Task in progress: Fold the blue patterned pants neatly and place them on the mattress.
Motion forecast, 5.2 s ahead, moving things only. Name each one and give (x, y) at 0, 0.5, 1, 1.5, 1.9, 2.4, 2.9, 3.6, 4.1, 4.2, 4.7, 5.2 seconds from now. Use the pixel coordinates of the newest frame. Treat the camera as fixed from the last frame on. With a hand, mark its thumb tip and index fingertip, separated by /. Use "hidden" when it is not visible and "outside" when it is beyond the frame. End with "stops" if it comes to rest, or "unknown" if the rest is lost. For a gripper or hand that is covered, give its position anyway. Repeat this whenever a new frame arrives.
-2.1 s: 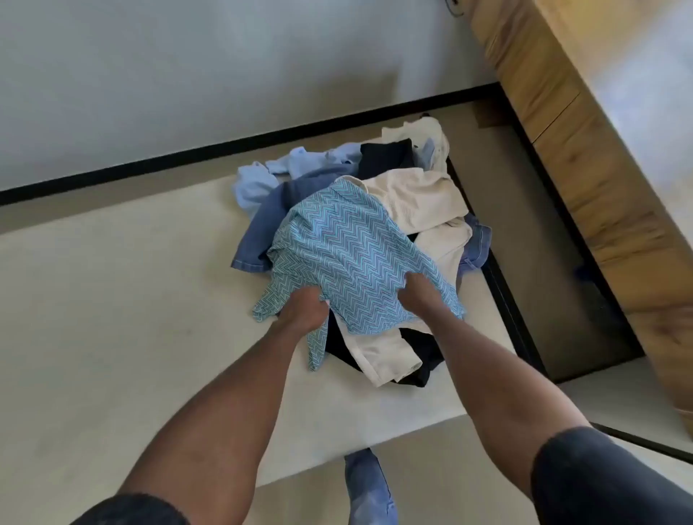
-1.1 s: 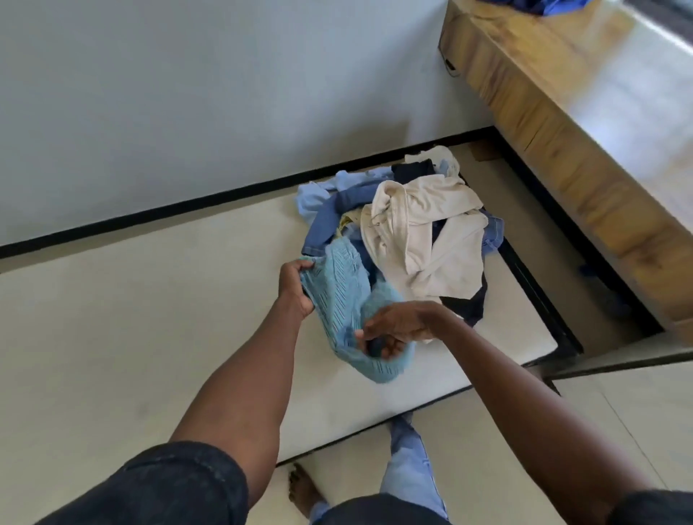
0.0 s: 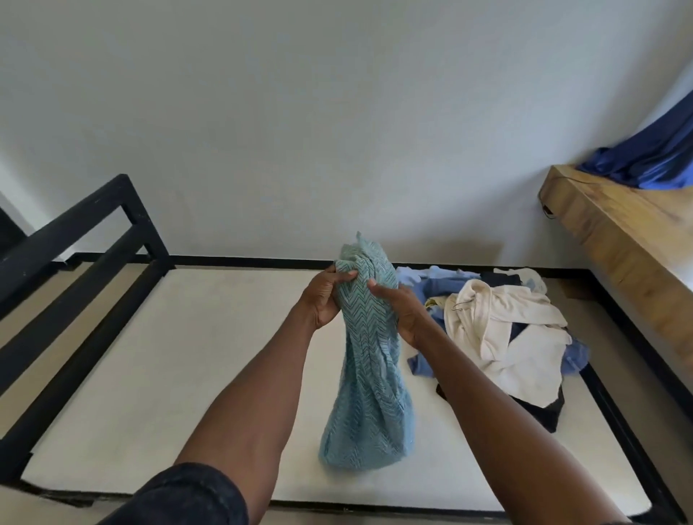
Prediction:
blue chevron patterned pants: (369, 363) (355, 361) (323, 351) (297, 292) (294, 337) (287, 329) (306, 358) (308, 316) (311, 328) (311, 330) (317, 338) (323, 352)
left hand: (357, 278)/(364, 266) (317, 259)/(317, 256) (338, 284)/(345, 272) (245, 187)/(267, 188) (291, 299)/(295, 273) (263, 252)/(251, 254) (297, 270)/(300, 267) (242, 253)/(249, 250) (239, 241)/(241, 244) (242, 249)/(245, 249) (315, 269)/(312, 267) (316, 267)/(316, 237)
right hand: (368, 284)/(363, 282) (369, 264)/(368, 265) (328, 228)/(322, 230) (337, 346)/(337, 347) (283, 252)/(279, 257) (306, 309)/(308, 304) (314, 266)/(365, 267) (369, 257)/(365, 255) (394, 246)/(395, 254) (390, 255)/(392, 257) (326, 269)/(328, 272) (324, 267)/(326, 258)

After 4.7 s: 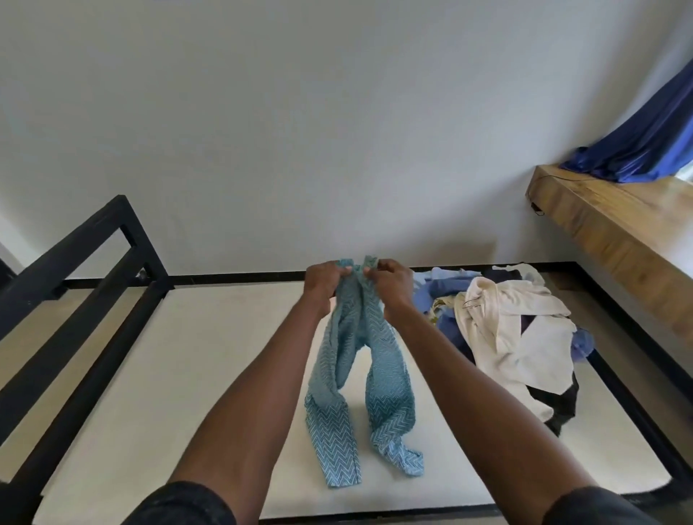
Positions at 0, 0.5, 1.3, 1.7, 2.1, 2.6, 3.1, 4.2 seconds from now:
blue chevron patterned pants: (363, 341) (371, 354) (348, 319) (330, 309) (307, 311) (283, 291) (261, 278) (176, 258)
left hand: (354, 273)/(350, 271) (357, 271)/(352, 242) (344, 189)/(347, 181) (317, 169)/(324, 159) (273, 171)/(280, 151) (239, 157)/(249, 133) (182, 131)/(188, 102) (108, 125)/(113, 98)
right hand: (365, 273)/(368, 275) (364, 270)/(364, 262) (349, 241)/(359, 243) (340, 264)/(338, 268) (350, 283)/(350, 271) (309, 294)/(310, 261) (292, 274)/(292, 276) (222, 293)/(231, 269)

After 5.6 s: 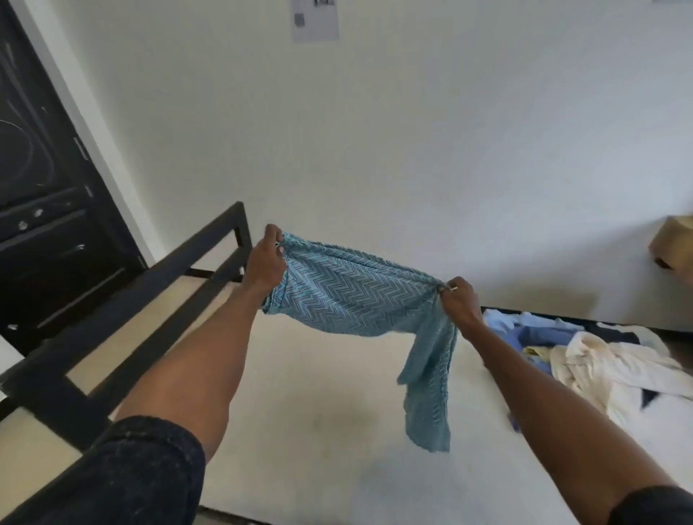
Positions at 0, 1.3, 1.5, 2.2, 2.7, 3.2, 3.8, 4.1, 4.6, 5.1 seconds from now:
blue chevron patterned pants: (384, 303) (344, 384) (362, 378) (373, 393) (363, 394) (384, 398) (390, 402) (392, 402) (392, 398) (397, 396)
left hand: (273, 254)/(279, 249) (277, 368)/(280, 364) (286, 373)/(278, 362) (327, 395)/(328, 382) (398, 423)/(400, 403) (438, 412)/(437, 423) (446, 435)/(447, 439) (450, 433)/(449, 434) (462, 434)/(461, 434) (486, 413)/(487, 417)
right hand: (444, 290)/(445, 294) (364, 354)/(365, 355) (346, 366)/(346, 360) (347, 408)/(353, 401) (458, 437)/(461, 434) (488, 447)/(490, 438) (496, 459)/(499, 439) (477, 441)/(480, 442) (484, 434)/(480, 437) (502, 414)/(494, 408)

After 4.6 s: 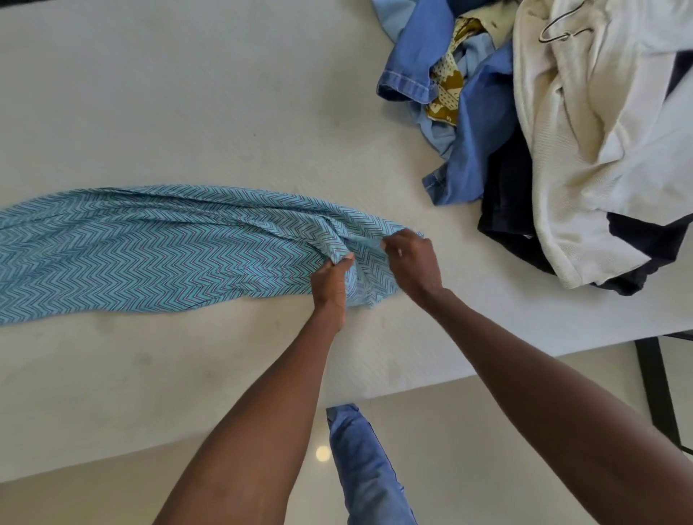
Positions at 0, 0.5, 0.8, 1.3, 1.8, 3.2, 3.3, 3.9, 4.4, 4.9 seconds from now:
blue chevron patterned pants: (211, 249) (213, 251) (210, 247) (226, 242) (229, 238) (227, 244) (229, 244) (228, 241) (233, 240) (132, 252)
left hand: (355, 259)/(354, 258) (392, 215)/(395, 218) (390, 224)/(395, 222) (377, 165)/(391, 169) (385, 178)/(391, 179) (381, 273)/(378, 272) (381, 258)/(375, 245) (423, 262)/(395, 229) (423, 276)/(403, 240) (311, 255)/(304, 228)
right hand: (390, 245)/(385, 251) (420, 208)/(406, 204) (427, 181)/(419, 174) (423, 169)/(419, 170) (432, 158)/(425, 159) (441, 243)/(446, 228) (429, 213)/(422, 190) (401, 184)/(411, 168) (410, 175)/(420, 168) (324, 148)/(318, 154)

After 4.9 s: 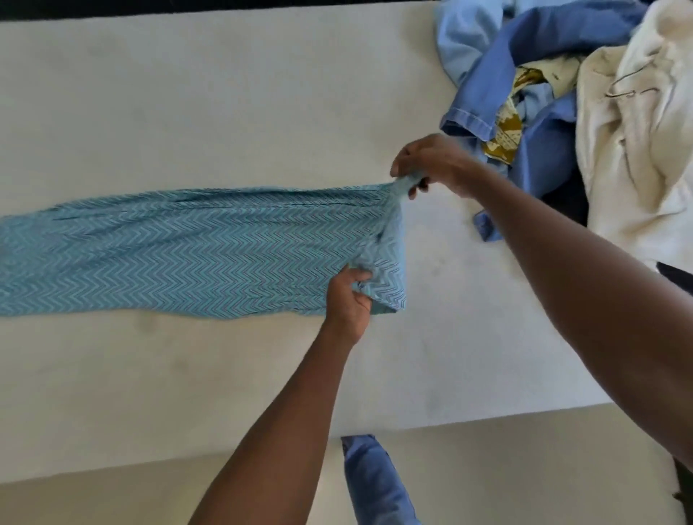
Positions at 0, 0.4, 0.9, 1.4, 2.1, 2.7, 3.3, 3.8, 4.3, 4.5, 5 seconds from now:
blue chevron patterned pants: (206, 254) (198, 252) (196, 253) (201, 253) (171, 249) (169, 250) (167, 252) (163, 251) (168, 256) (168, 251) (120, 250)
left hand: (375, 275)/(369, 248) (262, 294)/(262, 291) (251, 299)/(237, 278) (370, 291)/(334, 265) (244, 289)/(238, 247) (131, 321)/(127, 286) (206, 289)/(208, 307) (221, 319)/(231, 324) (231, 308)/(197, 309) (259, 305)/(220, 277) (111, 312)/(112, 281)
right hand: (401, 174)/(395, 178) (323, 219)/(320, 218) (330, 233)/(315, 214) (363, 193)/(377, 189) (273, 175)/(263, 164) (209, 235)/(210, 236) (263, 237)/(258, 237) (242, 181)/(251, 179) (248, 182)/(264, 179) (236, 212)/(254, 193) (122, 177)/(116, 179)

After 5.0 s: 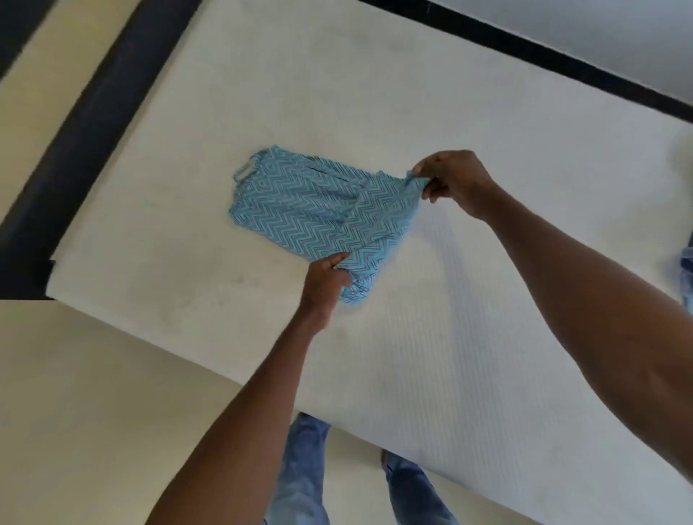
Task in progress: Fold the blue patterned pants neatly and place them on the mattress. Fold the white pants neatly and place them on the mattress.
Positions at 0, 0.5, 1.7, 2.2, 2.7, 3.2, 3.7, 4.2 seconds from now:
blue chevron patterned pants: (330, 214) (305, 215) (294, 208) (217, 150) (217, 142) stops
left hand: (357, 281)/(355, 251) (241, 220)/(237, 231) (250, 200)/(252, 192) (150, 146)/(138, 118) (216, 205)/(210, 167) outside outside outside
right hand: (420, 178)/(416, 178) (311, 170)/(318, 162) (289, 209)/(292, 199) (217, 171)/(238, 168) (311, 218)/(312, 194) outside outside outside

